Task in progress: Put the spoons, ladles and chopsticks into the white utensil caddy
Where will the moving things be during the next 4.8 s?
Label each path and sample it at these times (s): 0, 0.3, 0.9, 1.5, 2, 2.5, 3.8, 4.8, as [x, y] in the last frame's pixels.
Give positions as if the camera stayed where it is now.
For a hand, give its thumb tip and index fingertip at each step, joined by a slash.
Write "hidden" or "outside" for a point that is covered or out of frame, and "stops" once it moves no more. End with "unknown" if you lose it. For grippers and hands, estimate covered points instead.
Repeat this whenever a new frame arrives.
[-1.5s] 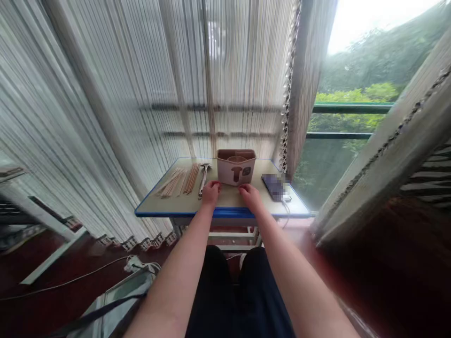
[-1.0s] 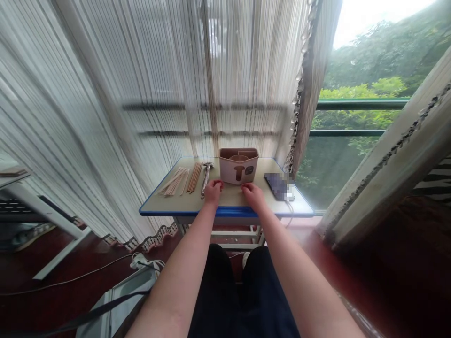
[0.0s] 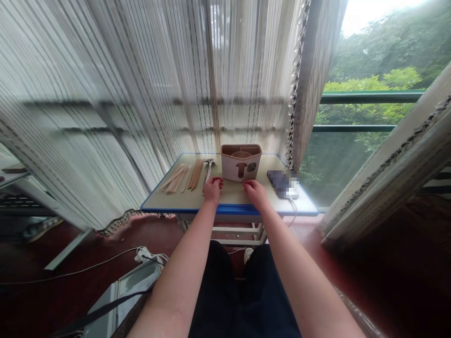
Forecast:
steel perforated ladle: [209, 170] [209, 170] [209, 170] [209, 170] [209, 169] [209, 169] [207, 160] [212, 153]
left hand: [219, 181]/[221, 179] [217, 181]/[219, 179] [196, 171]/[199, 167] [203, 178]/[204, 172] [206, 180]/[208, 177] [208, 181]/[208, 178] [209, 179]/[209, 180] [208, 178]/[208, 173]
right hand: [247, 185]/[243, 184] [247, 186]/[243, 184] [212, 171]/[209, 171] [211, 175]/[210, 173] [211, 174]/[209, 175] [209, 175]/[209, 174] [209, 168]/[208, 166] [210, 162]/[210, 162]

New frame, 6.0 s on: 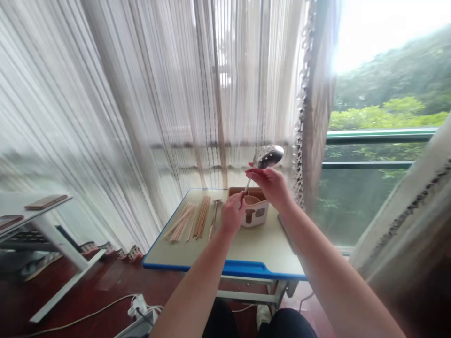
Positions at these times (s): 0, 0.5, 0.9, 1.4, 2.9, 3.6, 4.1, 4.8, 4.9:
steel perforated ladle: [255, 174] [286, 168] [282, 173] [277, 177] [251, 184] [243, 185] [238, 185] stops
left hand: [243, 200]/[246, 192] [268, 191]/[271, 186] [270, 194]/[270, 195] [268, 194]/[265, 195] [239, 193]/[241, 188] [229, 195]/[229, 190] [215, 212]/[214, 207] [211, 237]/[210, 234] [211, 236]/[210, 237]
right hand: [250, 175]/[249, 176] [282, 168]/[280, 167] [282, 173]/[279, 169] [276, 175]/[273, 173] [249, 188]/[248, 186] [249, 188]/[247, 188] [250, 186]/[250, 183] [224, 229]/[221, 224] [222, 230]/[220, 226]

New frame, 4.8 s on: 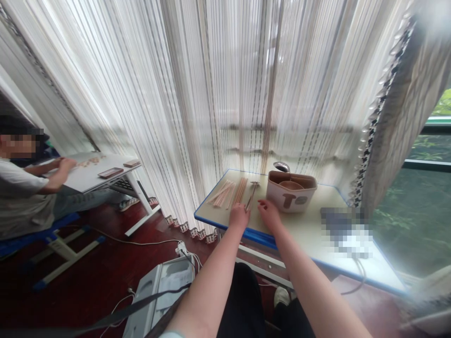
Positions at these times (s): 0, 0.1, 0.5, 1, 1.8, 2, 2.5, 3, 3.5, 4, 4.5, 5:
steel slotted ladle: [252, 195] [251, 196] [253, 195] [256, 198] [249, 191] [249, 191] [247, 176] [242, 176] [246, 179] [304, 152] [336, 149] [329, 161]
left hand: [248, 210]/[247, 208] [248, 209]/[247, 210] [248, 209]/[245, 209] [246, 206]/[247, 208] [238, 202]/[241, 208] [237, 202]/[240, 207] [239, 204]/[234, 202] [238, 207]/[235, 200] [243, 206]/[242, 198] [287, 188]/[288, 181] [315, 180]/[315, 178] [313, 185]/[312, 185]
right hand: [260, 206]/[258, 202] [259, 206]/[257, 203] [259, 206]/[257, 205] [260, 205]/[257, 204] [257, 199]/[254, 199] [253, 190]/[249, 192] [248, 179]/[245, 179] [242, 178]/[240, 178] [243, 176]/[240, 174] [305, 151]/[299, 151] [338, 149]/[332, 148] [330, 161]/[325, 159]

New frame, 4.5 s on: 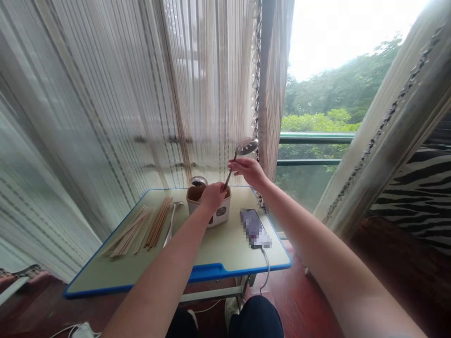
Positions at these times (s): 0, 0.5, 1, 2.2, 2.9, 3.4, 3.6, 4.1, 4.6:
steel slotted ladle: [234, 162] [234, 173] [232, 178] stops
steel slotted ladle: [172, 221] [172, 221] [172, 221] [172, 221] [172, 221] [170, 222] [169, 222] [171, 216] [167, 210]
left hand: [226, 193]/[226, 190] [228, 195]/[227, 195] [227, 195]/[228, 194] [197, 178]/[190, 173] [149, 237]/[150, 230] [169, 242]/[166, 240] [167, 242]/[165, 240] [168, 242]/[165, 235] [164, 241]/[161, 233]
right hand: [231, 165]/[229, 163] [233, 173]/[231, 171] [231, 179]/[229, 176] [236, 186]/[238, 183] [179, 228]/[178, 224] [172, 221]/[173, 214] [171, 222]/[172, 216] [167, 220]/[167, 218] [165, 217]/[165, 212]

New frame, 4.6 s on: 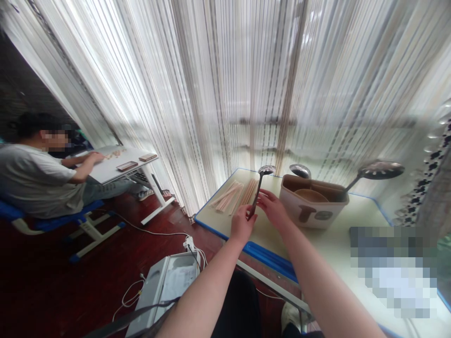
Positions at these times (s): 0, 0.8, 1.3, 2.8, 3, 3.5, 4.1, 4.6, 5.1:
steel slotted ladle: [258, 189] [262, 186] [269, 182] [406, 150] [400, 149] [389, 156] [399, 161] [395, 169] [399, 172]
left hand: [255, 215]/[253, 207] [254, 213]/[252, 207] [263, 214]/[262, 208] [364, 189]/[358, 185] [361, 185]/[356, 183] [358, 185]/[356, 183] [356, 190]/[350, 188] [357, 188]/[355, 186] [357, 189]/[356, 188]
right hand: [261, 195]/[260, 190] [262, 195]/[258, 190] [266, 194]/[262, 186] [398, 144]/[386, 152] [394, 145]/[382, 150] unknown

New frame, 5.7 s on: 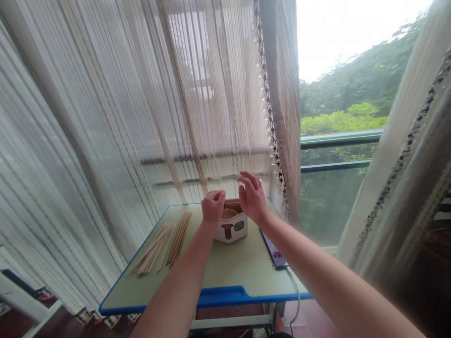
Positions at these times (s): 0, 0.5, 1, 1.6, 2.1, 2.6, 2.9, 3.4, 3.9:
steel perforated ladle: [215, 198] [214, 199] [228, 195] [233, 193] [239, 192] [244, 190] [248, 186] stops
steel slotted ladle: [252, 191] [252, 191] [252, 191] [252, 191] [258, 201] [258, 188] hidden hidden hidden
steel slotted ladle: [250, 192] [247, 196] [247, 196] [247, 196] [259, 200] [261, 186] hidden hidden hidden
left hand: [223, 193]/[225, 193] [209, 197]/[207, 197] [226, 187]/[223, 187] [240, 190]/[231, 186] [247, 192]/[241, 179] [253, 189]/[249, 175] [255, 184]/[251, 174] [250, 179]/[249, 176] [246, 205]/[246, 203]
right hand: [243, 188]/[235, 179] [224, 199]/[224, 192] [232, 197]/[234, 188] [239, 205]/[241, 195] [253, 201]/[255, 201] [250, 194]/[247, 195] [246, 193]/[244, 194] [247, 193]/[246, 195] [246, 191]/[244, 191]

